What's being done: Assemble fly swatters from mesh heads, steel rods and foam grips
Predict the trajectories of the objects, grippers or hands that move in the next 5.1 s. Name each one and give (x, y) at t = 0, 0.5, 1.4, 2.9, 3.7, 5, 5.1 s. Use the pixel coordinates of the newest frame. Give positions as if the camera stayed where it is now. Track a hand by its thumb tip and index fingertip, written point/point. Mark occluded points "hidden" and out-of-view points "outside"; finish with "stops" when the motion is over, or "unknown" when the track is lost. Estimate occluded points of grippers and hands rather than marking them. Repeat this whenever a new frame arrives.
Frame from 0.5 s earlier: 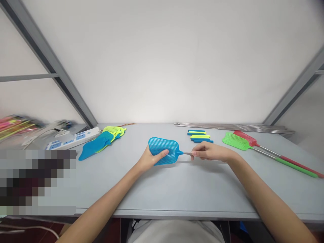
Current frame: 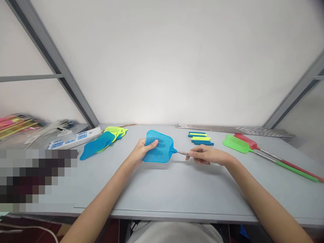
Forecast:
blue fly swatter with steel rod and blue grip: (167, 149) (161, 143) (160, 114) (181, 120) (178, 122) (163, 124) (161, 124)
left hand: (159, 142)/(162, 144) (149, 134)/(154, 135) (164, 109)/(167, 122) (183, 124)/(180, 139) (181, 128)/(178, 141) (166, 125)/(173, 133) (161, 125)/(171, 133)
right hand: (192, 153)/(189, 161) (201, 144)/(204, 152) (172, 171)/(185, 176) (175, 172)/(188, 180) (176, 173)/(190, 180) (179, 161)/(177, 171) (179, 159)/(176, 169)

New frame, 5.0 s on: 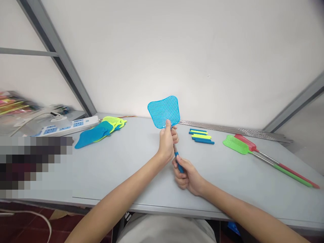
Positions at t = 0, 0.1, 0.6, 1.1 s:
left hand: (170, 120)/(176, 128) (165, 119)/(174, 128) (164, 123)/(173, 131) (163, 125)/(174, 133)

